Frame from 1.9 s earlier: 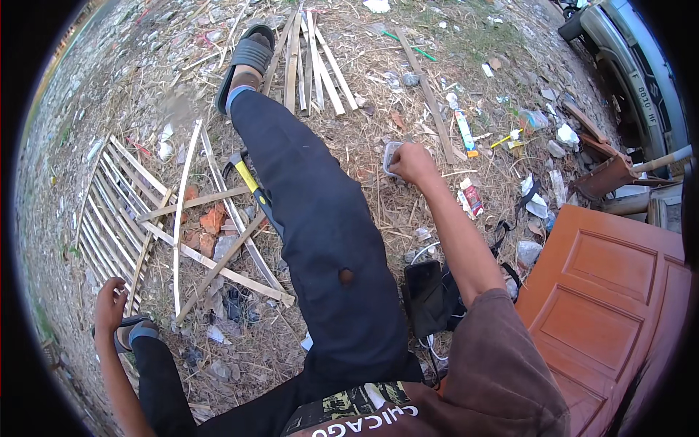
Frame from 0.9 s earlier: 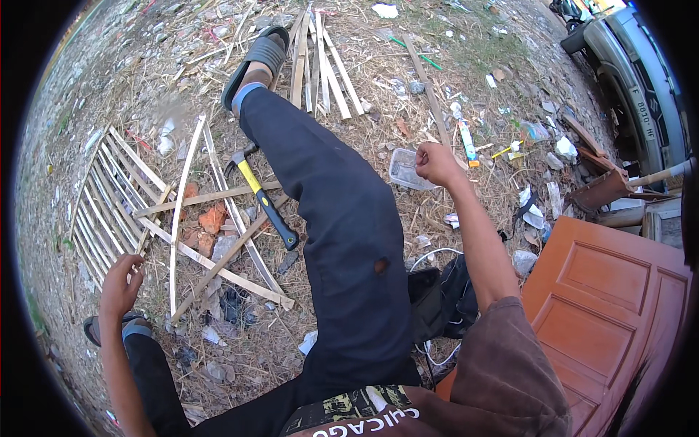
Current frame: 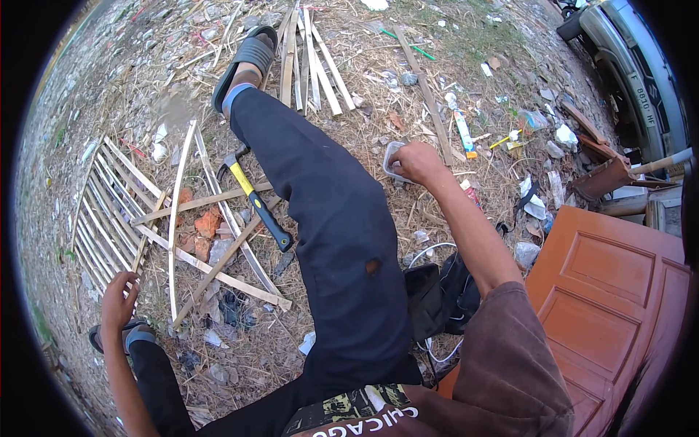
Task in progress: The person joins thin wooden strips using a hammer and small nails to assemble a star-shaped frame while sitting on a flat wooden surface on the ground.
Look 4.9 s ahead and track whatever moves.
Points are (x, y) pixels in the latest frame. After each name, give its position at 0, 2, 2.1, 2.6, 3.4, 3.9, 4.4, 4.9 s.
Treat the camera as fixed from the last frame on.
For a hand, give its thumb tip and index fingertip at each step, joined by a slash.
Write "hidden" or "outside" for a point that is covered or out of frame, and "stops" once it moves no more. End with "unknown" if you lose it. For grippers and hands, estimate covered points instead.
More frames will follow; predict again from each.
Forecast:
claw hammer with yellow and black handle: (251, 193) (251, 193) (251, 193) (251, 193) (242, 176) (223, 181) (211, 206) (194, 236)
left hand: (134, 288)/(133, 280) (180, 251)/(176, 243) (207, 265)/(201, 253) (227, 276)/(213, 258) (227, 274)/(214, 259) (231, 265)/(216, 250) (218, 265)/(211, 254) (224, 265)/(219, 256)
right hand: (399, 170)/(392, 164) (205, 231)/(205, 224) (219, 252)/(219, 244) (231, 237)/(235, 232) (249, 205)/(260, 206) (233, 213)/(246, 215) (233, 244)/(234, 236) (227, 259)/(226, 253)

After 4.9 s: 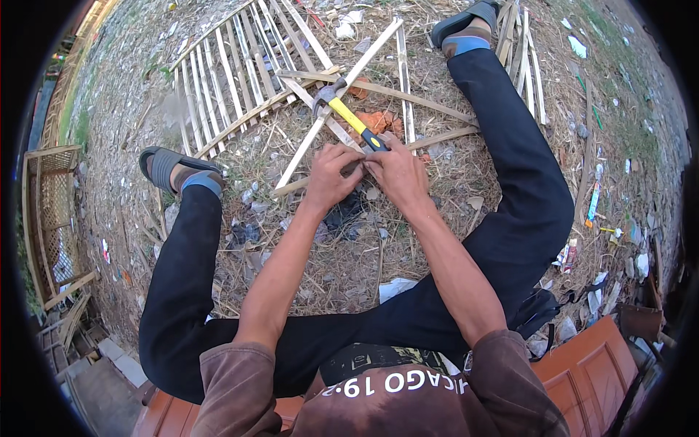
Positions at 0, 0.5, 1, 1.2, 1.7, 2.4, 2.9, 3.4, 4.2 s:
claw hammer with yellow and black handle: (356, 123) (352, 121) (357, 127) (396, 140) (398, 193) (387, 197) (383, 199) stops
left hand: (360, 168)/(361, 157) (364, 166)/(358, 139) (364, 162)/(360, 143) (366, 161)/(363, 152) (367, 161)/(362, 151) (366, 162)/(351, 132) stops
right hand: (371, 165)/(372, 159) (371, 161)/(371, 154) (377, 162)/(380, 146) (405, 175)/(415, 156) (412, 230)/(418, 218) (405, 231)/(412, 219) (404, 230)/(411, 215) (403, 230)/(409, 217) (404, 230)/(412, 222)

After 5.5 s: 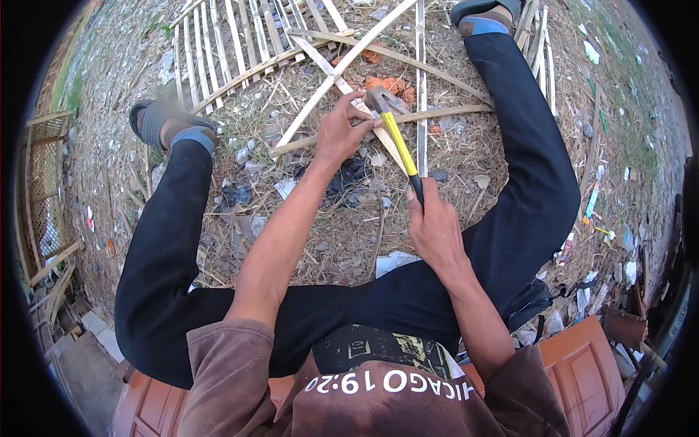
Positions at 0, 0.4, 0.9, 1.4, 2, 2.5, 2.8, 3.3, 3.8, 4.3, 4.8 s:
claw hammer with yellow and black handle: (404, 155) (407, 153) (401, 158) (400, 158) (407, 156) (398, 160) (405, 153) (401, 155) (417, 144) (402, 154) (402, 156)
left hand: (375, 124)/(360, 95) (377, 123)/(360, 95) (373, 124)/(359, 94) (376, 122)/(360, 91) (376, 122)/(358, 90) (373, 121)/(357, 89) (372, 120)/(357, 87) (372, 120)/(356, 87) (380, 120)/(355, 85) stops

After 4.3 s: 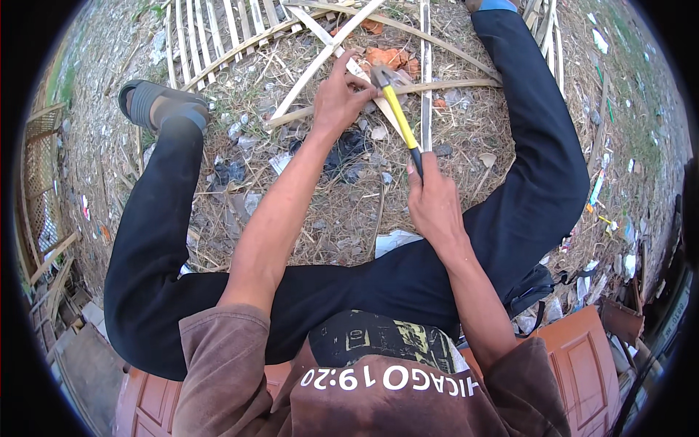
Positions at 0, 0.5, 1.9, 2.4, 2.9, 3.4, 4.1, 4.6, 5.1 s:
claw hammer with yellow and black handle: (405, 129) (406, 131) (403, 128) (415, 120) (403, 130) (404, 124) (407, 129) (408, 121) (447, 118)
left hand: (375, 93)/(353, 52) (377, 95)/(352, 55) (375, 94)/(354, 56) (377, 93)/(354, 56) (379, 94)/(352, 57) (375, 94)/(352, 57) (376, 94)/(352, 55) (380, 113)/(362, 64) (354, 98)/(343, 85)
right hand: (413, 168)/(423, 166) (412, 172)/(421, 169) (410, 168)/(419, 165) (414, 166)/(424, 164) (411, 168)/(421, 166) (409, 169)/(419, 166) (411, 170)/(422, 169) (412, 166)/(422, 166) (437, 162)/(443, 165)

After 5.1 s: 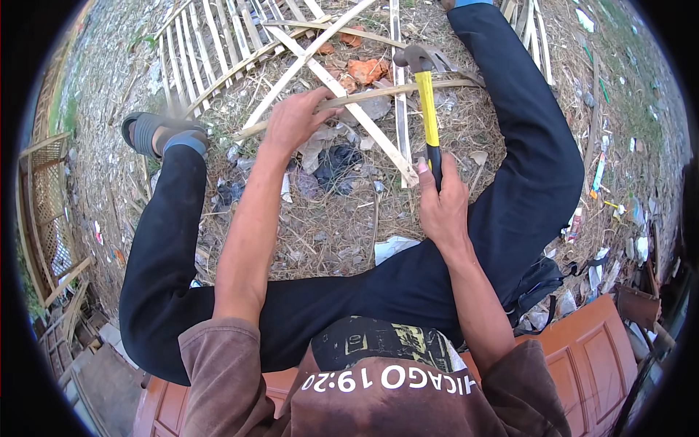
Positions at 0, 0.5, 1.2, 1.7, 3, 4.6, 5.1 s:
claw hammer with yellow and black handle: (429, 120) (491, 119) (464, 117) (461, 118) (436, 25) (432, 43) (412, 45)
star-shaped wooden strip frame: (354, 68) outside outside outside (309, 55) (320, 62) (333, 79)
left hand: (341, 111)/(329, 100) (266, 2)/outside outside outside (225, 87)/(256, 85) (225, 89)/(262, 34) (269, 128)/(291, 101)
right hand: (423, 165)/(430, 168) (453, 161)/(455, 155) (436, 162)/(436, 164) (434, 161)/(433, 165) (399, 97)/(419, 74) (393, 112)/(416, 86) (400, 104)/(417, 83)

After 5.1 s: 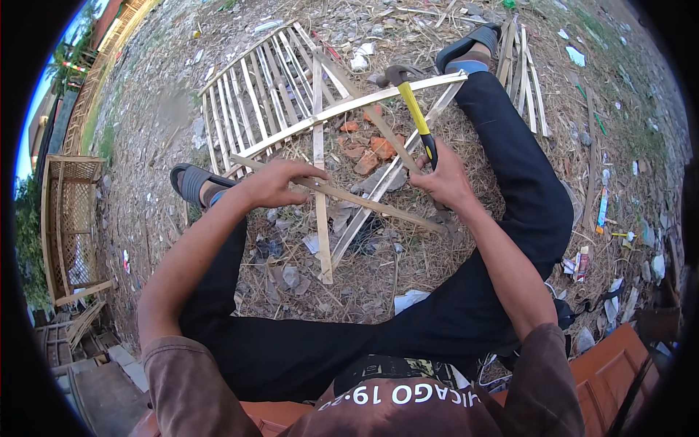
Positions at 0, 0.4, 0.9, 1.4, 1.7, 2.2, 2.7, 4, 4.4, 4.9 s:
claw hammer with yellow and black handle: (421, 123) (418, 131) (440, 126) (557, 67) (573, 121) (507, 151) hidden hidden hidden hidden
star-shaped wooden strip frame: (358, 156) (368, 164) (371, 168) (373, 170) (369, 170) (360, 171) (356, 170) (364, 194) (355, 184) (349, 182)
left hand: (306, 196)/(324, 174) (330, 197)/(334, 188) (330, 199)/(337, 183) (368, 157)/(373, 143) (330, 146)/(327, 125) (338, 153)/(332, 124) (328, 150)/(326, 135) (336, 169)/(338, 154) (326, 155)/(330, 139) (344, 140)/(357, 128)
right hand: (412, 175)/(426, 156) (415, 181)/(427, 167) (433, 156)/(441, 159) (551, 101)/(550, 103) (564, 147)/(563, 145) (503, 181)/(516, 165) (560, 199)/(556, 190) (523, 109)/(525, 106) (460, 135)/(458, 128) (462, 129)/(458, 122)

